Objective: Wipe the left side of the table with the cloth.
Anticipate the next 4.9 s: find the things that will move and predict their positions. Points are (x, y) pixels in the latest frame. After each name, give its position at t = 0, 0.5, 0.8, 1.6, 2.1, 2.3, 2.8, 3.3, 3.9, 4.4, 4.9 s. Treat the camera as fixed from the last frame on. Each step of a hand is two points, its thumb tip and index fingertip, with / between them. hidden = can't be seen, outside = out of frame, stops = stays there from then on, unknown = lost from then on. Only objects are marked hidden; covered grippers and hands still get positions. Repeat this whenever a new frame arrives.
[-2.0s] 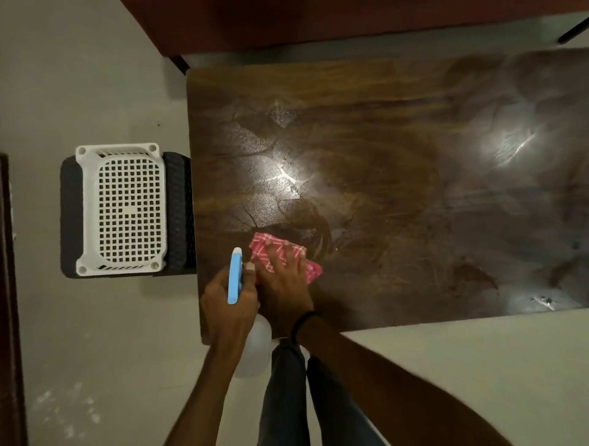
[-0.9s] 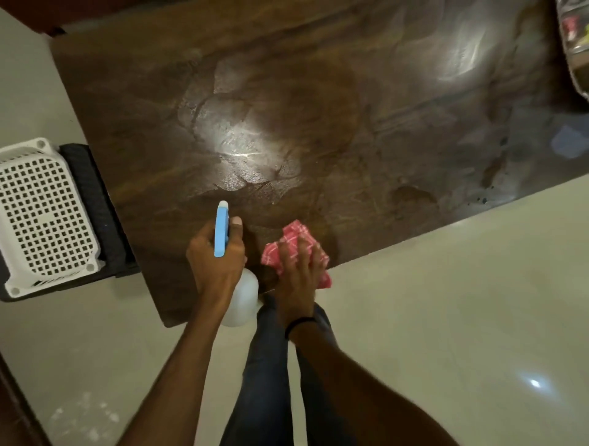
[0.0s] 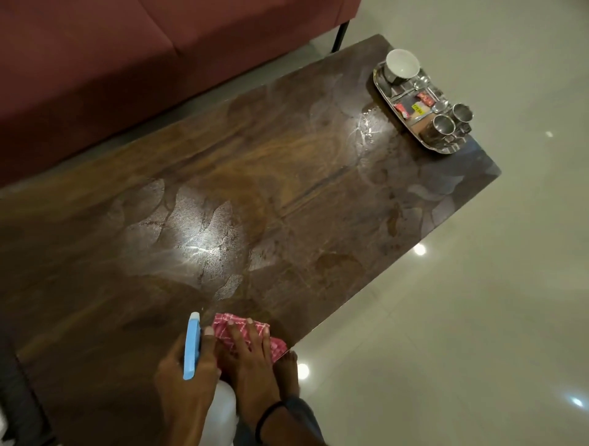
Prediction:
red checked cloth: (247, 338) (250, 293) (235, 303) (188, 273) (123, 181) (165, 204) (244, 181) (284, 252) (267, 276) (312, 260) (337, 272)
white spray bottle with blue trigger head: (208, 386) (169, 395) (138, 398) (65, 387) (94, 340) (111, 307) (171, 266) (208, 257) (194, 302) (217, 327) (293, 303)
left hand: (215, 332)/(208, 345) (170, 334)/(167, 350) (138, 337)/(136, 354) (69, 325)/(72, 345) (87, 289)/(93, 318) (96, 263)/(114, 286) (171, 225)/(171, 240) (209, 217)/(209, 225) (198, 255)/(196, 267) (218, 275)/(214, 284) (302, 258)/(300, 267)
right hand: (209, 360)/(229, 321) (239, 318)/(231, 281) (228, 324)/(208, 301) (184, 292)/(164, 275) (136, 197)/(98, 176) (162, 234)/(144, 203) (242, 200)/(230, 178) (261, 277)/(264, 251) (246, 297)/(246, 267) (290, 270)/(298, 250) (320, 290)/(324, 265)

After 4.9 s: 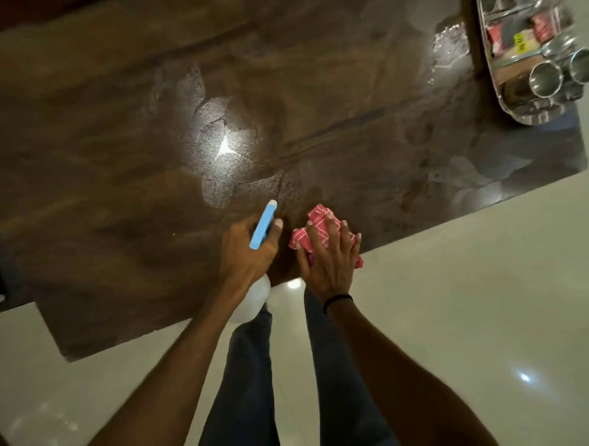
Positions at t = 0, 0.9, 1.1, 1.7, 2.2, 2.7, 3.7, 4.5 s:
red checked cloth: (325, 236) (294, 130) (335, 240) (304, 140) (274, 79) (258, 5) outside outside
white spray bottle with blue trigger head: (254, 267) (273, 248) (277, 235) (256, 188) (220, 117) (210, 107) (232, 105) (260, 99)
left hand: (280, 220)/(273, 229) (279, 207)/(275, 215) (281, 191)/(280, 203) (257, 139)/(258, 159) (220, 65)/(220, 79) (210, 58)/(212, 74) (233, 55)/(236, 73) (268, 51)/(269, 73)
right hand: (301, 249)/(313, 224) (274, 146)/(277, 121) (311, 261)/(311, 234) (278, 152)/(281, 125) (248, 90)/(252, 66) (229, 14)/outside outside outside

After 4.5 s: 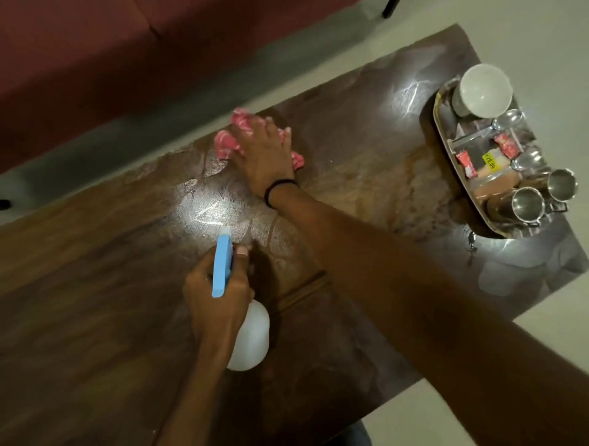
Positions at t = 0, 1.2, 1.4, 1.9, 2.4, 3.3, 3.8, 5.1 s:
red checked cloth: (254, 143) (306, 281) (305, 252) (333, 277) (377, 313) (442, 284) (444, 261) (310, 136)
white spray bottle with blue trigger head: (237, 305) (266, 326) (268, 331) (286, 356) (318, 375) (372, 363) (352, 342) (313, 272)
left hand: (239, 248)/(243, 271) (282, 281)/(283, 299) (289, 289)/(291, 308) (314, 318)/(322, 337) (360, 342)/(362, 356) (432, 329)/(432, 342) (402, 299)/(405, 313) (324, 208)/(328, 225)
right hand: (237, 151)/(236, 122) (274, 303)/(282, 267) (285, 267)/(284, 235) (314, 295)/(316, 262) (360, 330)/(367, 300) (426, 289)/(439, 263) (432, 263)/(443, 242) (295, 149)/(286, 123)

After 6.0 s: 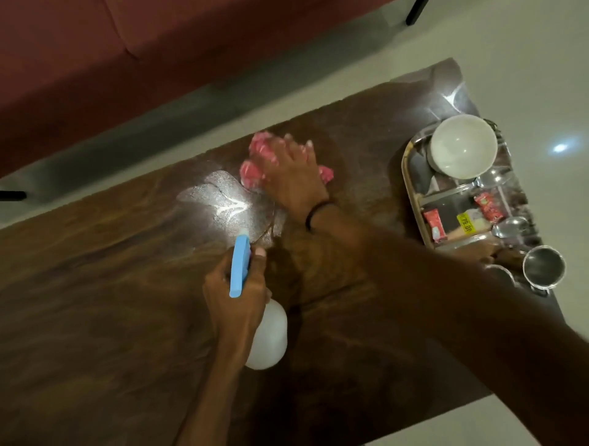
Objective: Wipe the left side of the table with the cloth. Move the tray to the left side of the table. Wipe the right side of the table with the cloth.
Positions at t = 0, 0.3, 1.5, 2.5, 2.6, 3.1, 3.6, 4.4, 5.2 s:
red checked cloth: (280, 164) (337, 262) (357, 293) (355, 297) (355, 297) (355, 297) (355, 297) (355, 297) (348, 291)
white spray bottle with blue trigger head: (254, 305) (258, 302) (299, 240) stops
serving tray with bowl, cups and spoons: (470, 213) (470, 213) (470, 213) (464, 216) (464, 217) (470, 268) (418, 378) (233, 423) (231, 416)
left hand: (260, 247)/(258, 271) (263, 240)/(265, 260) (326, 224)/(292, 208) (412, 129)/(417, 130) (422, 130)/(425, 129) (408, 192)/(408, 185) (318, 353)/(320, 327) outside (248, 338)/(219, 303)
right hand: (268, 177)/(255, 143) (317, 273)/(326, 238) (326, 300)/(344, 271) (507, 294)/(530, 296) (506, 295)/(530, 295) (525, 347)/(548, 345) outside/(524, 433) (319, 420)/(316, 394) (324, 316)/(357, 282)

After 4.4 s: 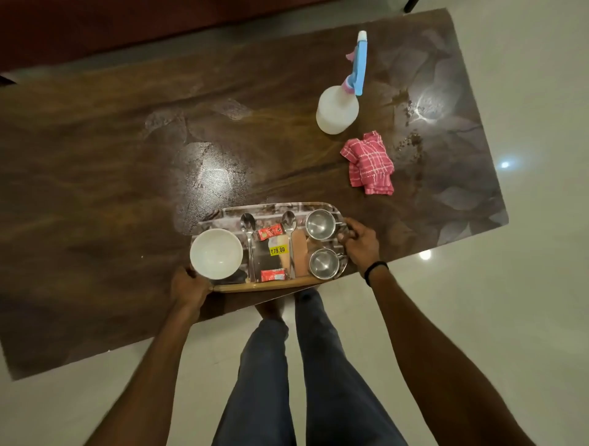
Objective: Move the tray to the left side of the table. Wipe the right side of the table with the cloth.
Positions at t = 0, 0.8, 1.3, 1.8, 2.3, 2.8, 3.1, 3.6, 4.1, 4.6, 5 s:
red checked cloth: (368, 163) (366, 154) (390, 200) (436, 208) (436, 209) (458, 178) (489, 184) (460, 146) (425, 158) (415, 149) (436, 133)
white spray bottle with blue trigger head: (342, 98) (342, 98) (369, 120) (397, 143) (389, 170) (399, 170) (406, 171) (421, 164) (395, 151) (387, 137) (407, 125)
left hand: (213, 277)/(202, 268) (309, 147)/(294, 117) unknown
right hand: (340, 239)/(338, 224) (352, 163)/(375, 143) (376, 206)/(394, 191) (428, 201)/(446, 204) (427, 203)/(450, 203) (452, 175)/(468, 165) (491, 172)/(504, 172) (451, 143)/(465, 130) (420, 159)/(425, 138) (408, 153)/(413, 129) (429, 137)/(431, 115)

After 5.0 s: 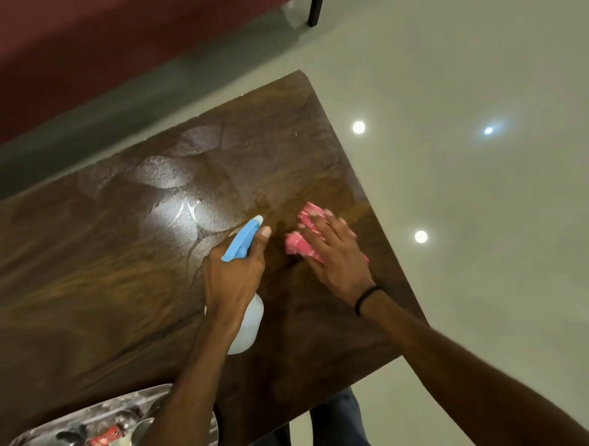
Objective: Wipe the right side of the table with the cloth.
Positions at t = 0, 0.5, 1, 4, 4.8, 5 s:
red checked cloth: (319, 235) (330, 186) (319, 131) hidden (391, 310) (369, 343)
white spray bottle with blue trigger head: (237, 289) (249, 249) (243, 226) hidden hidden (308, 358)
left hand: (267, 224)/(263, 244) (267, 189)/(264, 217) (256, 165)/(256, 192) unknown
right hand: (306, 251)/(303, 222) (319, 204)/(322, 174) (305, 139)/(315, 114) unknown

